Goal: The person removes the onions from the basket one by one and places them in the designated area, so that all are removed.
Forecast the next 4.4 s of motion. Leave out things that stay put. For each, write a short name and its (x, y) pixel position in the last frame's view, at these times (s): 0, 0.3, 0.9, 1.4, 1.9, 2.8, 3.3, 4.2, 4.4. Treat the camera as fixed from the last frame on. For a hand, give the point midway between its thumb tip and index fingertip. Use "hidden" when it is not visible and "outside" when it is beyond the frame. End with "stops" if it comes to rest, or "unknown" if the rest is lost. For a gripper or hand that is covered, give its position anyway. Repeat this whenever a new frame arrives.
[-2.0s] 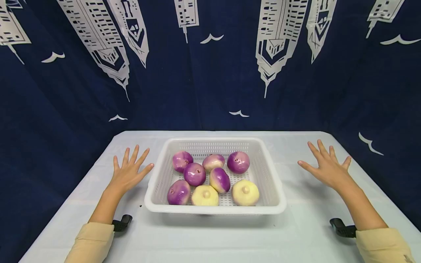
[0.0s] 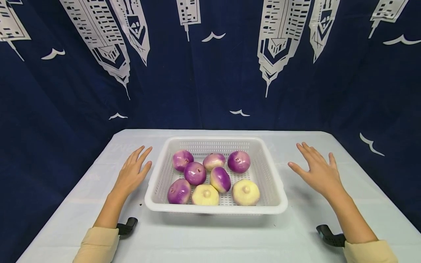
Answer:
left hand: (156, 155) (157, 155) (159, 155) (160, 156) (164, 159) (171, 165) (172, 169) (170, 175) (170, 175)
right hand: (299, 154) (295, 155) (287, 157) (274, 160) (259, 166) (246, 175) (240, 179) (239, 190) (241, 194)

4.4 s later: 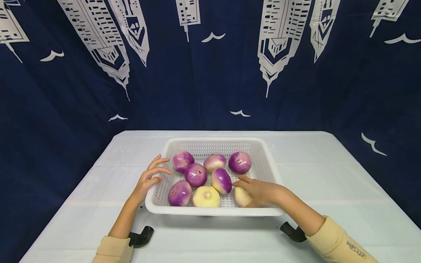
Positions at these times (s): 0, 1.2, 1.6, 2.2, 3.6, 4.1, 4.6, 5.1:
pale yellow onion with purple underside: (246, 195) (247, 194) (249, 191) (259, 180) (282, 148) (292, 145) (292, 152) (291, 161)
right hand: (242, 196) (247, 194) (247, 191) (256, 180) (282, 144) (294, 141) (294, 147) (293, 155)

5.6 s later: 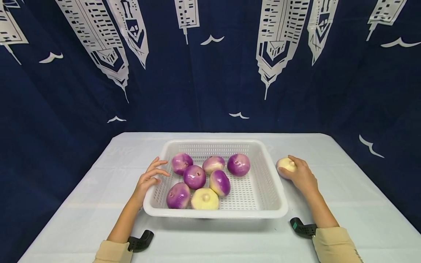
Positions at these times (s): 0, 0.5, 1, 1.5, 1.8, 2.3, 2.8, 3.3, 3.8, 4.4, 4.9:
right hand: (290, 161) (290, 160) (291, 157) (291, 153) (289, 150) (289, 145) (281, 142) (269, 147) (260, 153) (252, 159) (247, 160)

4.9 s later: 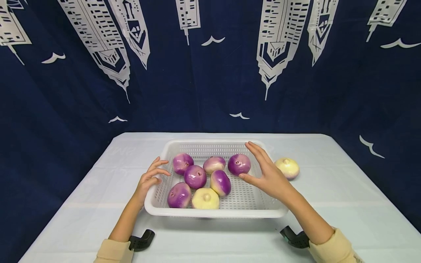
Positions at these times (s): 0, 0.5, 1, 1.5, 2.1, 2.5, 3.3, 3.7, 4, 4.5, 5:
right hand: (248, 160) (244, 155) (242, 152) unknown

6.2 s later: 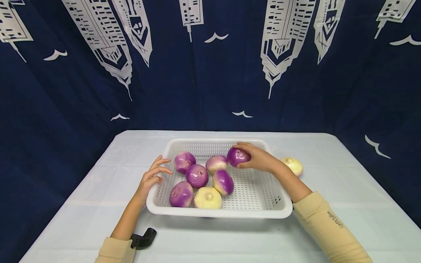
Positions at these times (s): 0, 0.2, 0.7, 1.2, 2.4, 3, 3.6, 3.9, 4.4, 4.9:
purple onion: (239, 156) (239, 155) (244, 152) (249, 152) (280, 154) (308, 150) (322, 155) (323, 161) (320, 165) (317, 169)
right hand: (240, 157) (241, 156) (245, 153) (251, 151) (285, 153) (313, 150) (328, 152) (329, 158) unknown

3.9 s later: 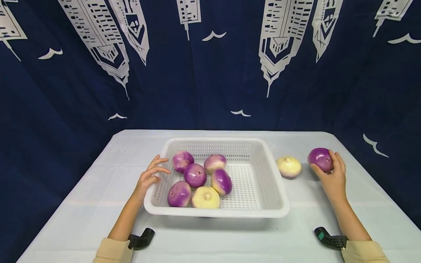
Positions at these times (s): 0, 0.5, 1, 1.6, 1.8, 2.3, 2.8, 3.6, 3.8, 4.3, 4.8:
purple onion: (321, 160) (318, 164) (315, 168) stops

